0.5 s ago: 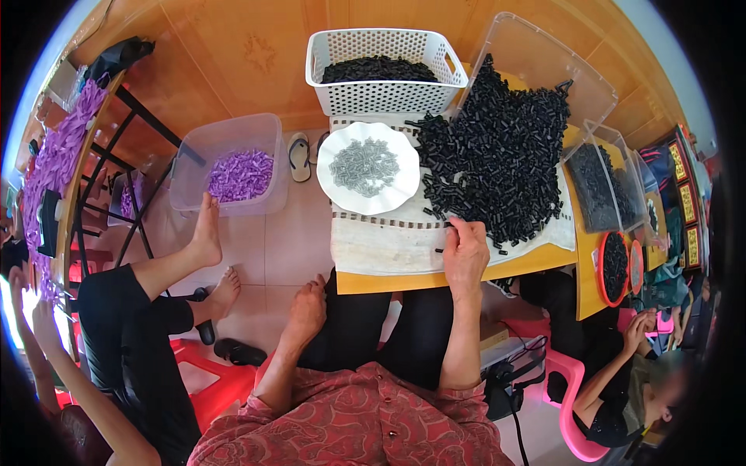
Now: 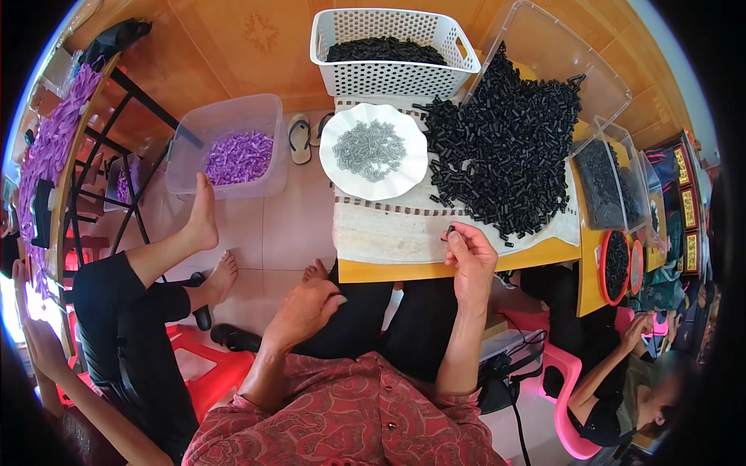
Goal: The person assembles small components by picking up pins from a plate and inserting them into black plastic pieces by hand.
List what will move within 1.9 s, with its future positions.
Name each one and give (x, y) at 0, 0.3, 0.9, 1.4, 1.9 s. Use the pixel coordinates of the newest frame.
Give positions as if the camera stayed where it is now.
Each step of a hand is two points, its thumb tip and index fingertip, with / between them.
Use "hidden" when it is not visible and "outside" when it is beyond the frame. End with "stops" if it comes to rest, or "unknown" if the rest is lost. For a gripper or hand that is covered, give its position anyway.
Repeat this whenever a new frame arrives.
small black plastic piece: (451, 230) (437, 249) (384, 269) (368, 264) (372, 273)
left hand: (338, 300)/(335, 284) (378, 292)/(379, 282) (380, 274)/(389, 265) (360, 268)/(370, 256) (363, 279)/(372, 261)
right hand: (453, 235)/(454, 227) (441, 251)/(440, 242) (402, 270)/(406, 267) (409, 248)/(413, 244) (418, 255)/(421, 253)

